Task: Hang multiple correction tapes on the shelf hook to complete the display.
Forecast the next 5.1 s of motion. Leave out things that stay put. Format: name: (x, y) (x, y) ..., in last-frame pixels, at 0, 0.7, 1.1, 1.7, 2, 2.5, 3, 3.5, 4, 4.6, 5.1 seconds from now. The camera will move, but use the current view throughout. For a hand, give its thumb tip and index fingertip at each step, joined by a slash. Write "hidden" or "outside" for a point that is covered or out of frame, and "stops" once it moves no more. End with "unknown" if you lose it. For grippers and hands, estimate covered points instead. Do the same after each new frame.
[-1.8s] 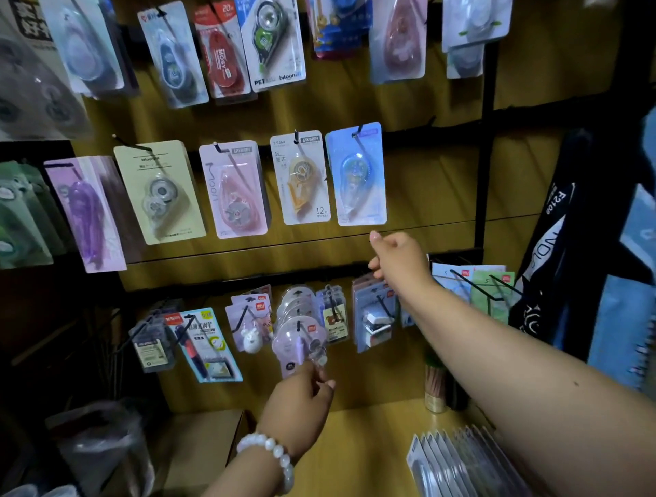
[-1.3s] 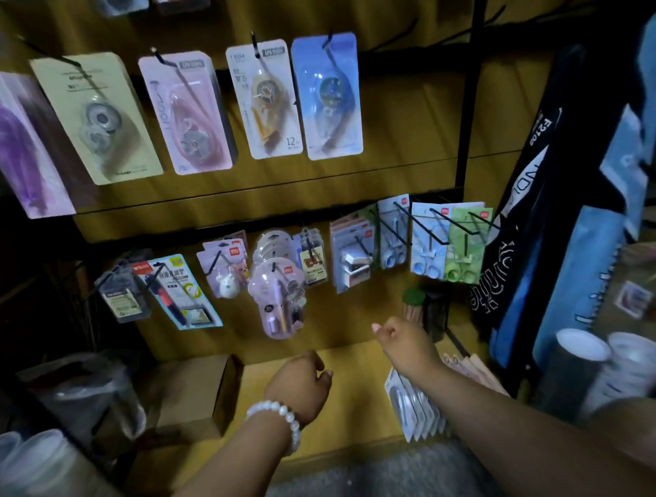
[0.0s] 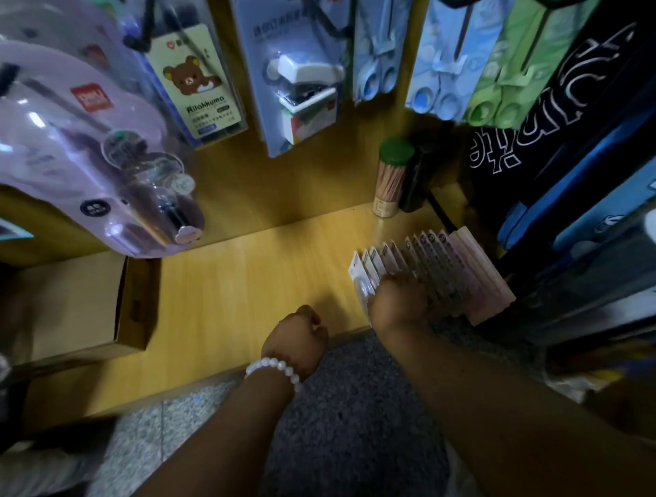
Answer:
blue correction tape on white card: (362, 284) (368, 286) (359, 286) (324, 296) (308, 318) (288, 329) (286, 333) (305, 328) (315, 325) (285, 326) hidden
yellow correction tape on white card: hidden hidden hidden (332, 291) (332, 291) (332, 291) (341, 284) (360, 280) (369, 285) (320, 297) (304, 309)
yellow correction tape on white card: hidden hidden hidden hidden (351, 280) (351, 280) (357, 273) (370, 272) (380, 267) (301, 313) (278, 309)
left hand: (323, 319)/(316, 315) (317, 322)/(310, 322) (317, 324)/(312, 327) (329, 296)/(305, 317) (308, 312)/(317, 315) (292, 323)/(290, 319) (289, 327)/(289, 322) (306, 322)/(308, 316) (314, 320)/(316, 314) (294, 314)/(297, 308) (312, 299)/(312, 305)
right hand: (377, 290)/(386, 287) (386, 281)/(405, 279) (376, 281)/(391, 287) (343, 293)/(352, 298) (328, 314)/(331, 317) (329, 304)/(358, 284) (343, 308)/(369, 282) (366, 287)/(389, 274) (386, 286)/(396, 281) (335, 296)/(331, 297) (315, 306)/(314, 301)

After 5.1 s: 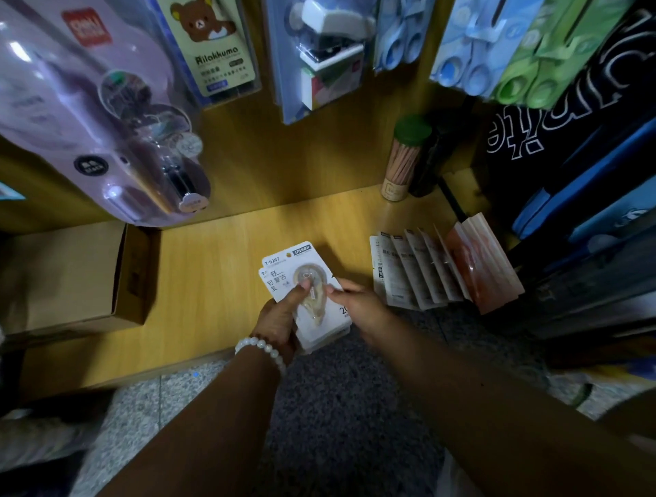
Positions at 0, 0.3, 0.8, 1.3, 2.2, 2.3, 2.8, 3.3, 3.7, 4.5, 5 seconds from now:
yellow correction tape on white card: (310, 291) (303, 293) (302, 297) (308, 298) (306, 300) (305, 299) (306, 307) (299, 352) (312, 381) hidden hidden
pink correction tape on white card: (377, 264) (377, 264) (377, 264) (377, 264) (384, 258) (386, 268) (380, 334) hidden hidden hidden hidden
left hand: (318, 281)/(316, 287) (306, 283)/(307, 287) (307, 286)/(306, 290) (308, 288)/(310, 291) (307, 291)/(309, 293) (308, 291)/(309, 293) (317, 285)/(306, 286) (331, 312)/(333, 296) (383, 309)/(362, 274) unknown
right hand: (320, 289)/(318, 283) (352, 265)/(340, 269) (381, 273)/(405, 252) (420, 256)/(450, 244) (401, 276)/(401, 273) (402, 266)/(402, 266) (385, 261)/(376, 251) (391, 334)/(378, 311) (442, 271)/(410, 240) unknown

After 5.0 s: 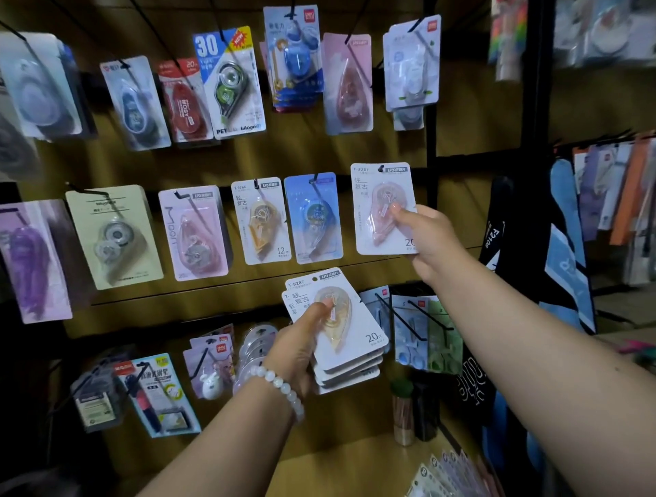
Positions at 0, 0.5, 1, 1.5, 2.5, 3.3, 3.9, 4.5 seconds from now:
yellow correction tape on white card: (335, 317) (335, 325) (349, 340) (367, 314) (376, 214) (371, 214) stops
yellow correction tape on white card: hidden hidden (309, 343) (324, 345) (329, 347) (333, 364) (373, 305) (379, 214)
pink correction tape on white card: (384, 209) (366, 214) (358, 222) (358, 222) (358, 222) hidden hidden hidden
left hand: (338, 304)/(342, 322) (337, 312)/(343, 326) (340, 325)/(352, 335) (334, 323)/(347, 333) (333, 325)/(343, 334) (320, 326)/(346, 349) (333, 342)/(335, 349) (334, 343)/(340, 348)
right hand: (387, 208)/(384, 207) (373, 225)/(392, 240) (341, 328)/(345, 337) (365, 299)/(363, 308) (380, 200)/(381, 211) (332, 343)/(350, 353) (375, 289)/(373, 293) (385, 200)/(385, 204)

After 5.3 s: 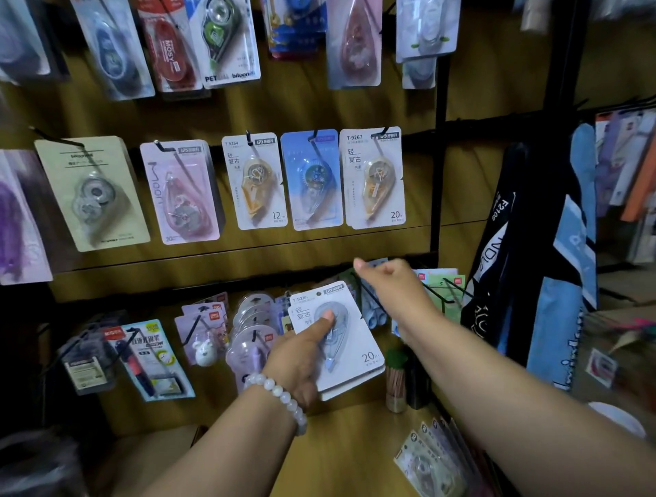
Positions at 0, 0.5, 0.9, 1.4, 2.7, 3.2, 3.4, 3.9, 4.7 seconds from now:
blue correction tape on white card: (334, 335) (349, 335) (380, 240) (392, 171) (375, 176) hidden hidden hidden hidden
pink correction tape on white card: (351, 387) (309, 349) (330, 347) (333, 347) (345, 339) (387, 186) (392, 170) (386, 176) (375, 179)
left hand: (339, 315)/(338, 321) (314, 310)/(336, 323) (324, 326)/(326, 331) (325, 326)/(335, 333) (325, 322)/(335, 328) (308, 335)/(316, 346) (310, 336)/(317, 345) (315, 336)/(321, 345) (322, 354)/(324, 365)
right hand: (352, 256)/(369, 280) (351, 312)/(366, 326) (388, 220)/(392, 232) (401, 153)/(406, 166) (345, 316)/(351, 322) (396, 163)/(396, 170) (398, 144)/(398, 152) (393, 153)/(395, 161) (378, 217)/(385, 239)

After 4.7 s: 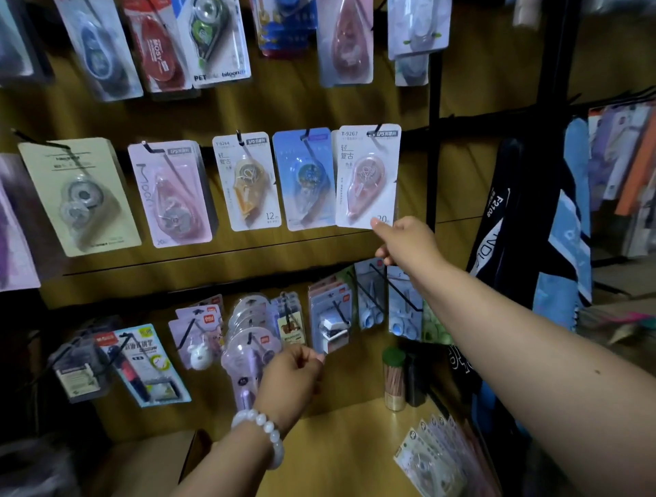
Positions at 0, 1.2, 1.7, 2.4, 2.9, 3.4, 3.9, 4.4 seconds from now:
purple cartoon correction tape pack: hidden hidden (414, 406) (414, 406) (426, 429) (422, 429) (424, 435) (397, 417)
yellow cartoon correction tape pack: (428, 465) (428, 465) (415, 459) (375, 461) (376, 468) (375, 472) (374, 474) (353, 476)
pink cartoon correction tape pack: hidden hidden hidden (446, 428) (443, 425) (437, 426) (437, 424) (380, 418)
left hand: (318, 354)/(320, 366) (364, 467)/(358, 472) (369, 478)/(367, 482) (368, 447)/(380, 460) (369, 457)/(377, 461) (368, 460)/(377, 464) (366, 463)/(375, 466) (347, 464)/(351, 464)
right hand: (372, 214)/(380, 237) (421, 445)/(436, 413) (416, 456)/(446, 439) (378, 458)/(374, 455) (442, 445)/(472, 435) (449, 453)/(462, 455) (445, 452)/(461, 454) (413, 438)/(419, 445)

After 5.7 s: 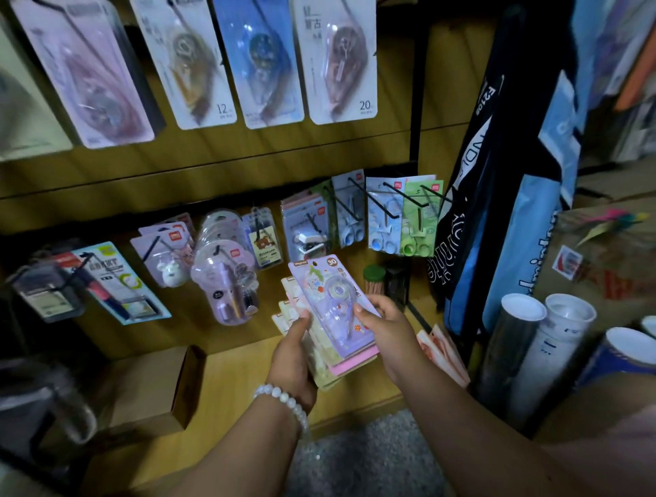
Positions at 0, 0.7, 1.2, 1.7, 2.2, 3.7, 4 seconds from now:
purple cartoon correction tape pack: (336, 304) (335, 273) (335, 258) (349, 228) (456, 1) (412, 21) (412, 21)
yellow cartoon correction tape pack: (313, 333) (313, 309) (315, 301) (326, 273) (359, 236) (374, 228) (425, 122)
pink cartoon correction tape pack: (348, 359) (327, 350) (296, 330) (303, 289) (316, 251) (318, 260) (325, 250)
left hand: (312, 311)/(333, 312) (306, 292)/(327, 288) (306, 282)/(320, 280) (328, 255)/(342, 259) (351, 231)/(362, 227) (323, 238)/(334, 244) (330, 237)/(342, 240)
right hand: (354, 304)/(354, 304) (363, 272)/(361, 284) (359, 267)/(353, 273) (375, 237)/(372, 236) (493, 28)/(475, 45) (372, 218)/(368, 224) (433, 122)/(427, 120)

